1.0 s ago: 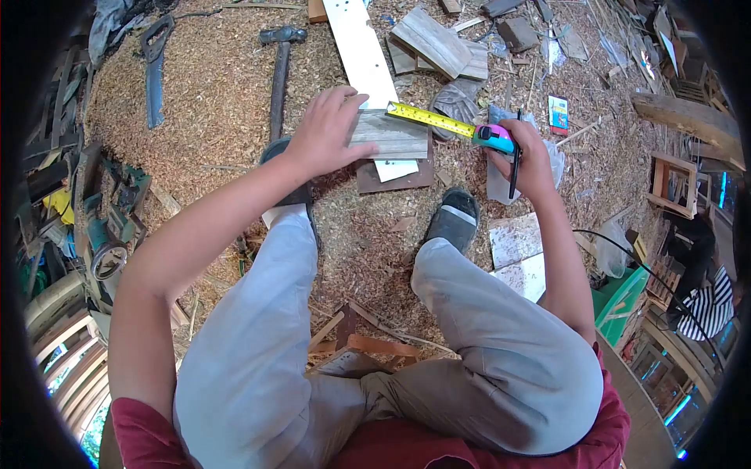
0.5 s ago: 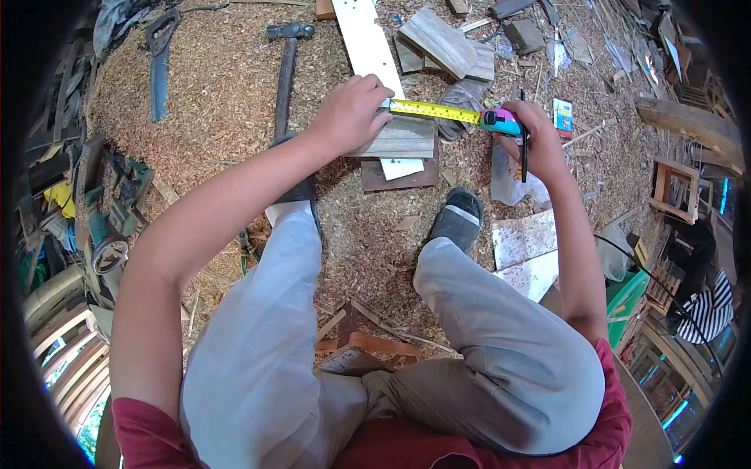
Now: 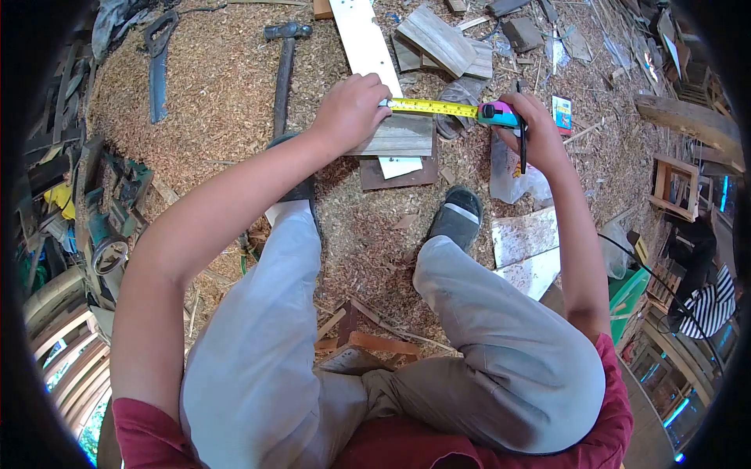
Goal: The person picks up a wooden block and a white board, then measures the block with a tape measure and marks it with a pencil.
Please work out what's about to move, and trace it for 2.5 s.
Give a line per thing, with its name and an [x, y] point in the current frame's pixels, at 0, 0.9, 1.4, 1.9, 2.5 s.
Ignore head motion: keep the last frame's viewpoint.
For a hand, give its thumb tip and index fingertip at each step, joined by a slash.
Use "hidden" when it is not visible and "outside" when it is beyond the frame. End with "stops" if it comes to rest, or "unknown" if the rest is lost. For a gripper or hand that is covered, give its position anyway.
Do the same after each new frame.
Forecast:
black pencil: [521, 131] [517, 131] [513, 132] [523, 142] [505, 133]
left hand: [387, 112]/[385, 98] [388, 111]/[384, 103] [388, 109]/[384, 101] [363, 143]/[402, 108] [387, 179]/[374, 103]
right hand: [500, 129]/[502, 102] [497, 128]/[498, 103] [495, 130]/[496, 103] [497, 121]/[516, 107] [482, 118]/[507, 117]

